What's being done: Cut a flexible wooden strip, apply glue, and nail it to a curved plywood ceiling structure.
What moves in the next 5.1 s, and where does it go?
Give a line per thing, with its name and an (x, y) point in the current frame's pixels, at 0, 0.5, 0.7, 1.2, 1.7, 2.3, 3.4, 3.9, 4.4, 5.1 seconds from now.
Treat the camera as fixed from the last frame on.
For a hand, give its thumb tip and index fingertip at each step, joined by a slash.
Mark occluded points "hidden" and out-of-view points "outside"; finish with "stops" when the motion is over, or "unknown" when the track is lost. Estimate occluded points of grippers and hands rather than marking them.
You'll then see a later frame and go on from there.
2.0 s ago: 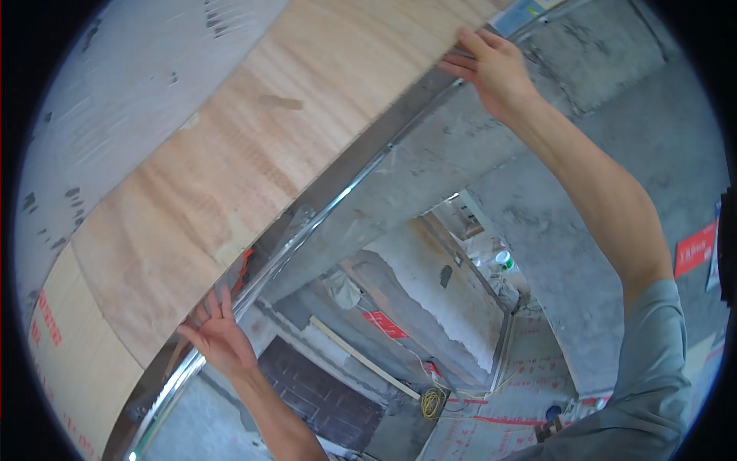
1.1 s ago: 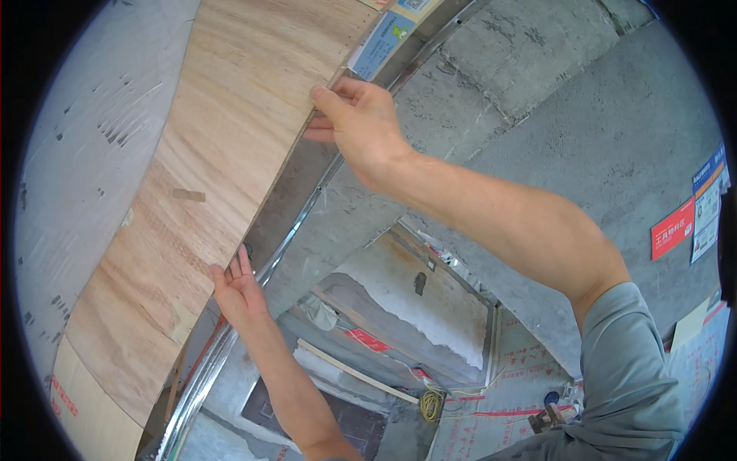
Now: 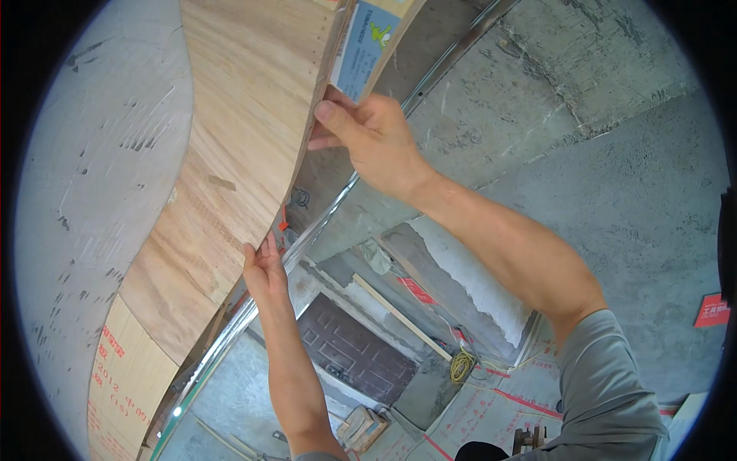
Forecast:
flexible plywood strip: (225, 184) (223, 191) (219, 197) (219, 211) (217, 212) (216, 205) (211, 239) (199, 197) (190, 146) (194, 231)
left hand: (244, 246)/(246, 233) (248, 243)/(250, 230) (248, 240)/(250, 228) (249, 238)/(252, 226) (248, 240)/(251, 228) (248, 243)/(252, 233) (250, 230)/(237, 203) unknown
right hand: (317, 106)/(301, 103) (311, 113)/(300, 102) (304, 117)/(300, 99) (302, 117)/(291, 113) (303, 121)/(307, 126) (279, 208)/(291, 199) (334, 250)/(334, 236) outside (466, 439)/(461, 436) (578, 387)/(579, 381)

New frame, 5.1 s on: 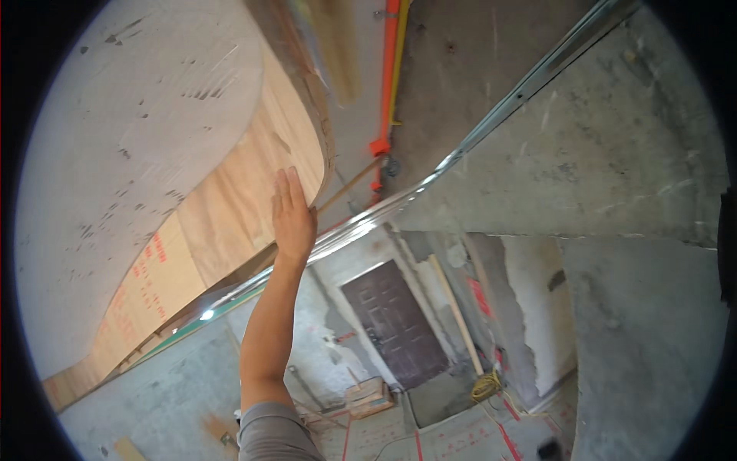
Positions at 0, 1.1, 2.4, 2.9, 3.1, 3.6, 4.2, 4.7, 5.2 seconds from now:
flexible plywood strip: (253, 179) (261, 176) (260, 175) (260, 174) (261, 174) (264, 171) stops
pneumatic nail gun: hidden (463, 119) (456, 106) (458, 110) (458, 111) (463, 110) (463, 113) (463, 115) (470, 129)
right hand: outside (486, 72)/(494, 115) (453, 73)/(478, 103) (451, 96)/(478, 108) (450, 94)/(479, 106) (453, 91)/(485, 105) (454, 101)/(486, 107) (453, 103)/(488, 111) (466, 105)/(490, 125)

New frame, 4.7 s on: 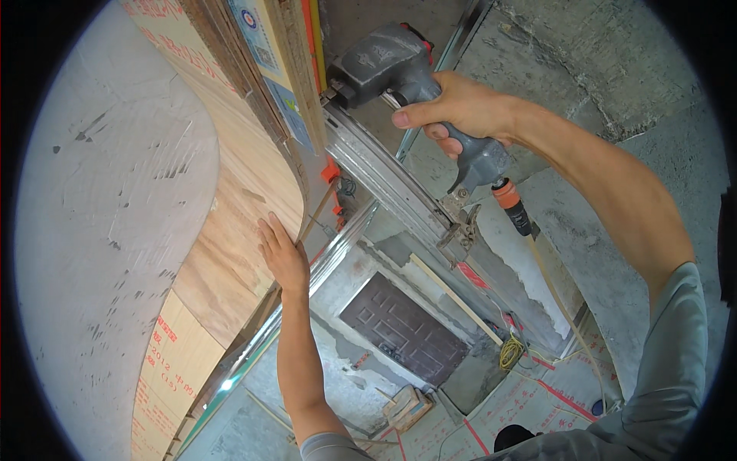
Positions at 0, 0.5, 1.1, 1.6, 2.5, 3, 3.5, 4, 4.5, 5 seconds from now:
flexible plywood strip: (241, 223) (242, 222) (248, 211) (248, 210) (238, 240) (237, 248) (235, 250) (241, 239) (236, 236) (234, 234)
pneumatic nail gun: (403, 130) (410, 138) (411, 174) (394, 164) (381, 158) (377, 152) (375, 159) (384, 147) stops
right hand: (394, 124)/(420, 120) (403, 123)/(424, 129) (400, 155)/(424, 154) (389, 152)/(413, 154) (378, 156)/(394, 155) (377, 158)/(390, 147) (376, 160)/(382, 150) (378, 147)/(400, 144) (379, 144)/(410, 143) (379, 142)/(399, 141)

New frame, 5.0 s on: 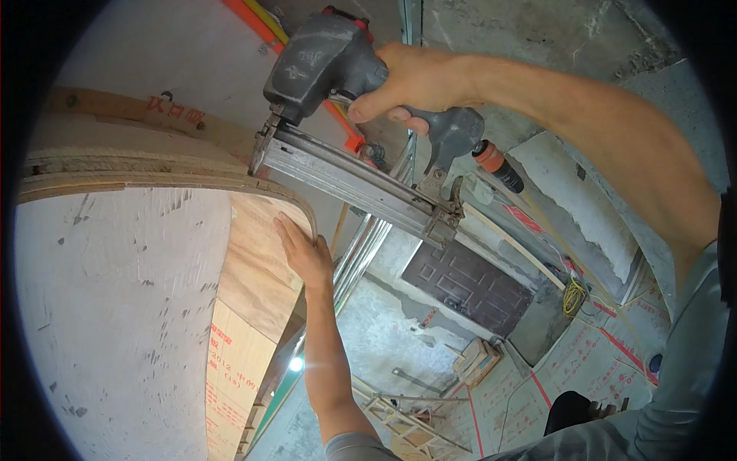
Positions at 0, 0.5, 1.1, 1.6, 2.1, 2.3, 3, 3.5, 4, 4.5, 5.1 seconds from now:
flexible plywood strip: (256, 240) (257, 221) (260, 217) (262, 216) (259, 226) (256, 229) (253, 244) (255, 245) (257, 257) (253, 250) (259, 250)
pneumatic nail gun: (355, 120) (395, 136) (406, 158) (391, 151) (373, 163) (372, 164) (366, 158) (357, 143) (356, 140) (355, 139) (356, 145)
left hand: (314, 240)/(282, 215) (318, 235)/(283, 211) (320, 223)/(284, 202) (315, 226)/(283, 205) (320, 208)/(271, 191) (315, 206)/(268, 189) (305, 203)/(273, 185) (303, 206)/(282, 188) (280, 199)/(250, 183) (306, 199)/(275, 185) (313, 192)/(291, 185)
right hand: (346, 123)/(377, 111) (381, 129)/(408, 123) (386, 147)/(416, 136) (374, 141)/(402, 125) (364, 160)/(389, 150) (365, 160)/(389, 151) (361, 158)/(376, 147) (357, 148)/(373, 140) (357, 146)/(374, 139) (355, 145)/(373, 137) (358, 152)/(379, 146)

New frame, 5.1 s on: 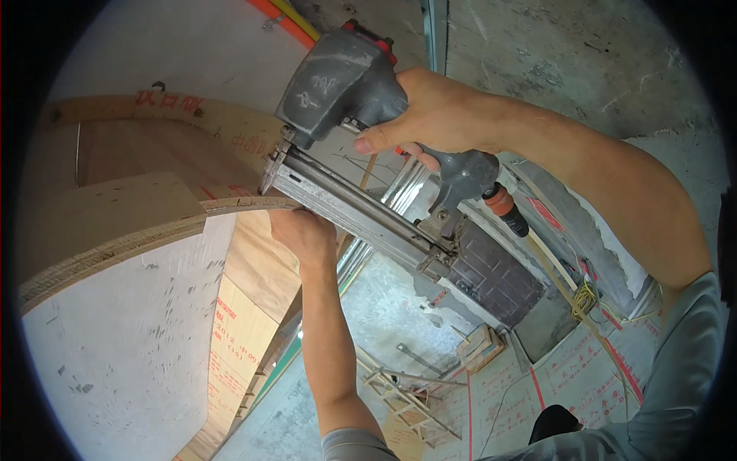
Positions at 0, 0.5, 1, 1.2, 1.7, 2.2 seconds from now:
pneumatic nail gun: (359, 144) (354, 139) (362, 140) (381, 155) (378, 176) (376, 178)
left hand: (316, 184)/(292, 175) (317, 185)/(291, 176) (313, 197)/(292, 183) (319, 206)/(296, 190) (319, 213)/(291, 195) (317, 214)/(289, 195)
right hand: (361, 154)/(387, 145) (355, 155)/(390, 141) (365, 150)/(389, 138) (376, 159)/(391, 149) (374, 176)/(392, 171) (374, 177)/(393, 172)

